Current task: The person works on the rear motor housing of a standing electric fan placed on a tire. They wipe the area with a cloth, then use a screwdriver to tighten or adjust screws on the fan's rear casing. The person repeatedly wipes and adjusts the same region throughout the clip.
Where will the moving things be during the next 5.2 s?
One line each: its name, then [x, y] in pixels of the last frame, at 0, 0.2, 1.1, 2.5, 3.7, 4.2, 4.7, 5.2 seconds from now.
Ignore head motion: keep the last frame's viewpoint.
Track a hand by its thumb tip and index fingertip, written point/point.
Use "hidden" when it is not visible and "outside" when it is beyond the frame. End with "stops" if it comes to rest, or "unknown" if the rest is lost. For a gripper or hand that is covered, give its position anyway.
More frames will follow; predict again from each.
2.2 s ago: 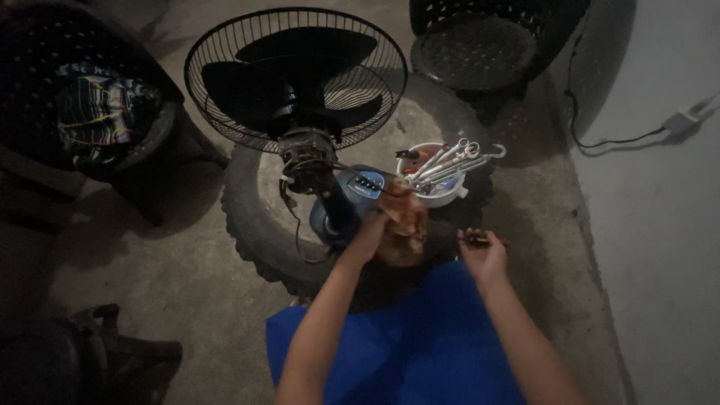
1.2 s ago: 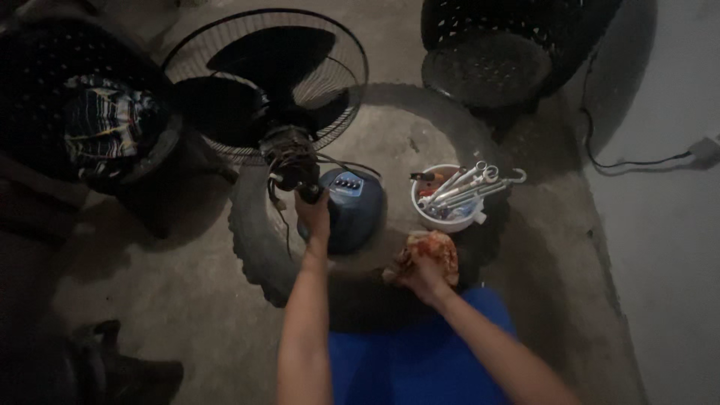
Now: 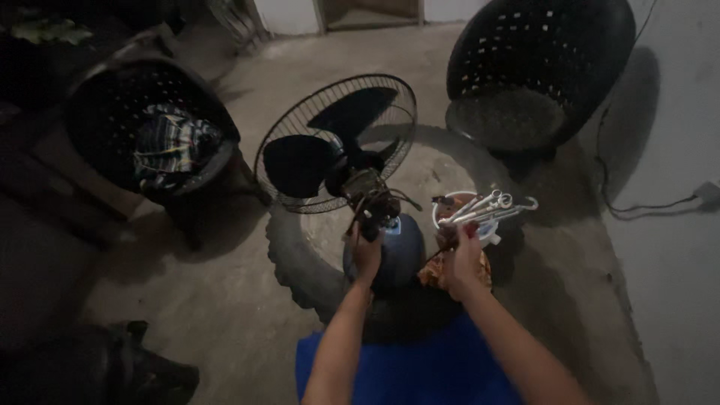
black electric fan: [364, 189] [363, 186] [349, 198] [354, 193] [344, 203] [351, 198] [355, 188] [361, 186]
red, yellow and black screwdriver: [452, 241] [459, 224] [417, 189] [372, 190] [364, 188] [361, 191] [339, 182] [364, 171]
left hand: [383, 228]/[358, 215] [384, 228]/[359, 211] [359, 222]/[360, 199] [361, 219]/[367, 206] [346, 213]/[357, 176] [352, 174]/[356, 173] [330, 167]/[338, 189] [368, 150]/[366, 175]
right hand: [461, 229]/[456, 225] [477, 206]/[465, 206] [410, 194]/[407, 182] [376, 207]/[366, 202] [373, 200]/[363, 198] [366, 201]/[363, 185] [352, 222]/[384, 193] [354, 224]/[384, 195]

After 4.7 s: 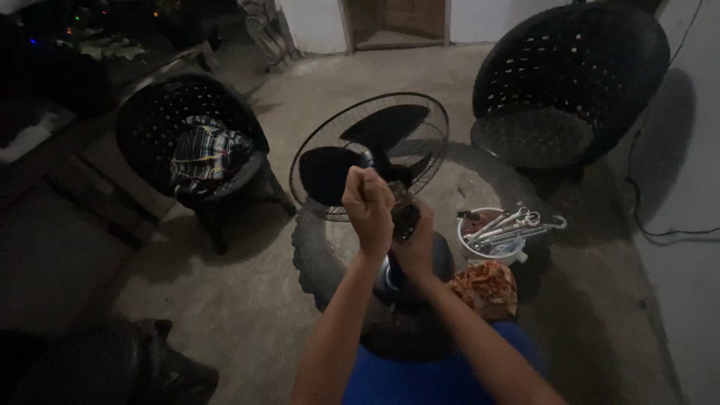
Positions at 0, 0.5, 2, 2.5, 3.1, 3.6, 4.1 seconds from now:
red, yellow and black screwdriver: [377, 188] [400, 178] [395, 199] [392, 191] [371, 192] [386, 198] [389, 187]
left hand: [370, 174]/[375, 195] [405, 159]/[402, 182] [386, 185]/[408, 191] [399, 186]/[404, 185] [373, 188]/[375, 182] [404, 205]/[395, 181] [405, 186]/[402, 184]

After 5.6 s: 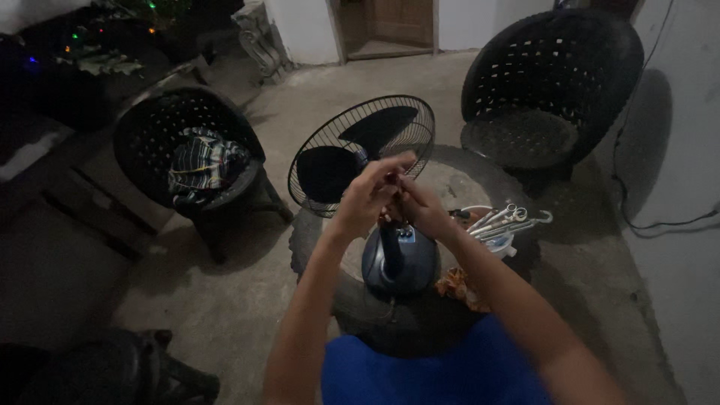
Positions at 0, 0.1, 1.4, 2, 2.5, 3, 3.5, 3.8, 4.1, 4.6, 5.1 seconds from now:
black electric fan: [380, 196] [380, 196] [380, 196] [383, 195] [384, 194] [384, 192] [386, 192] [384, 191] [387, 192] [387, 187] [388, 184]
red, yellow and black screwdriver: [394, 183] [394, 189] [412, 182] [468, 206] [421, 262] [408, 258] [406, 255] [408, 259] [410, 259] [413, 244] [416, 241]
left hand: [397, 186]/[404, 161] [396, 187]/[410, 172] [375, 186]/[372, 176] [384, 229]/[382, 227] [381, 237]/[373, 235] [368, 239]/[370, 226] [367, 241]/[370, 228] [334, 200]/[318, 187] [332, 156]/[305, 130] [337, 166]/[310, 138] [339, 165]/[311, 139]
right hand: [402, 191]/[388, 189] [403, 192]/[385, 197] [409, 194]/[400, 179] [503, 179]/[477, 190] [423, 261]/[417, 248] [406, 261]/[407, 249] [405, 263]/[405, 250] [411, 257]/[406, 249] [415, 250]/[412, 258] [407, 250]/[409, 233] [412, 243]/[413, 232]

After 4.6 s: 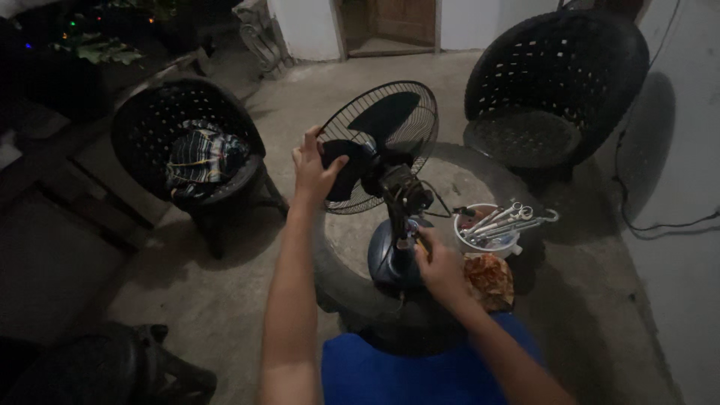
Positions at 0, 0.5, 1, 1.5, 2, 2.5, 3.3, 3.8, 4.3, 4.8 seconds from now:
left hand: [347, 160]/[320, 131] [349, 159]/[321, 132] [347, 151]/[322, 128] [337, 112]/[338, 133] [334, 109]/[335, 133] [334, 109]/[335, 134] [338, 109]/[337, 133] [336, 109]/[338, 130] [337, 111]/[338, 136] [336, 111]/[338, 128]
right hand: [415, 245]/[417, 229] [419, 239]/[420, 228] [422, 238]/[425, 223] [423, 238]/[424, 225] [423, 232]/[426, 229] [425, 225]/[422, 227] [420, 233]/[417, 235] [414, 235]/[416, 234] [429, 228]/[424, 235] [420, 239]/[418, 244]

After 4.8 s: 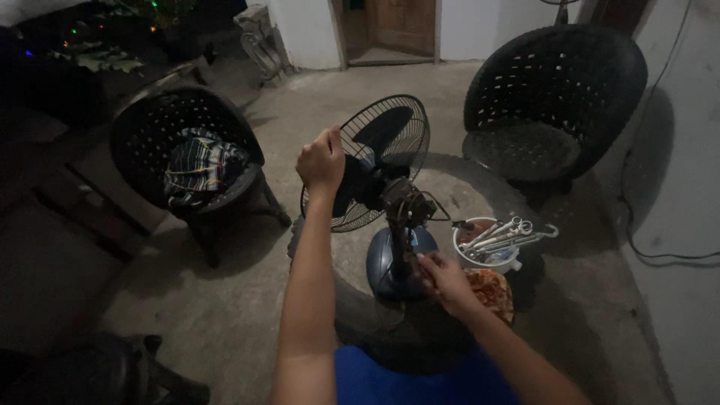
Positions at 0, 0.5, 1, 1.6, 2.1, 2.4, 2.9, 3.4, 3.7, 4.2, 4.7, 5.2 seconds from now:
red, yellow and black screwdriver: [423, 266] [436, 258] [432, 259] [434, 260] [430, 258] [430, 259] [432, 252] [432, 248] [426, 246] [433, 239] [434, 247] [463, 234]
right hand: [421, 257]/[418, 262] [429, 260]/[433, 243] [427, 262]/[431, 243] [428, 261]/[432, 241] [427, 263]/[430, 242] [435, 250]/[427, 257] [426, 255]/[426, 251] [432, 249]/[424, 252] [432, 244]/[420, 249] [426, 244]/[433, 233] [438, 240]/[423, 247] [471, 250]/[470, 235]

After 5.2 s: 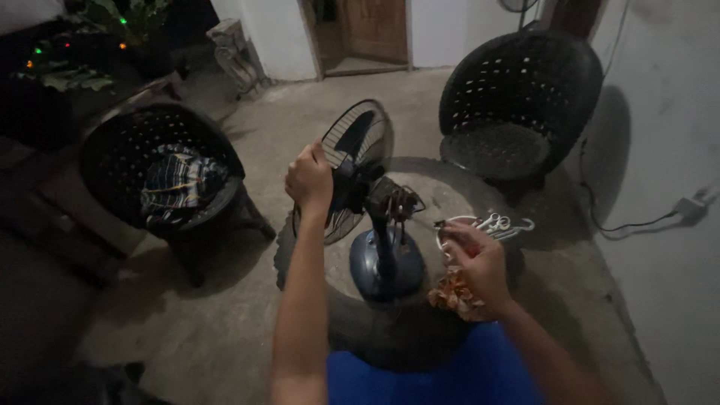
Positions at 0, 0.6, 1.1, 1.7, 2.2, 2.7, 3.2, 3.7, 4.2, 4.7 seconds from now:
red, yellow and black screwdriver: [441, 231] [453, 216] [442, 220] [443, 220] [422, 175] [402, 185] [417, 177] [400, 187] [397, 189] [398, 179]
left hand: [318, 142]/[321, 163] [320, 153]/[322, 164] [319, 156]/[321, 178] [319, 156]/[317, 170] [319, 157]/[322, 177] stops
right hand: [450, 245]/[448, 231] [449, 213]/[456, 210] [437, 219]/[447, 214] [438, 219]/[445, 213] [409, 177]/[412, 179] [414, 161]/[417, 185] [428, 157]/[425, 158] [408, 166]/[399, 172] [415, 172]/[406, 173] [408, 160]/[398, 171]

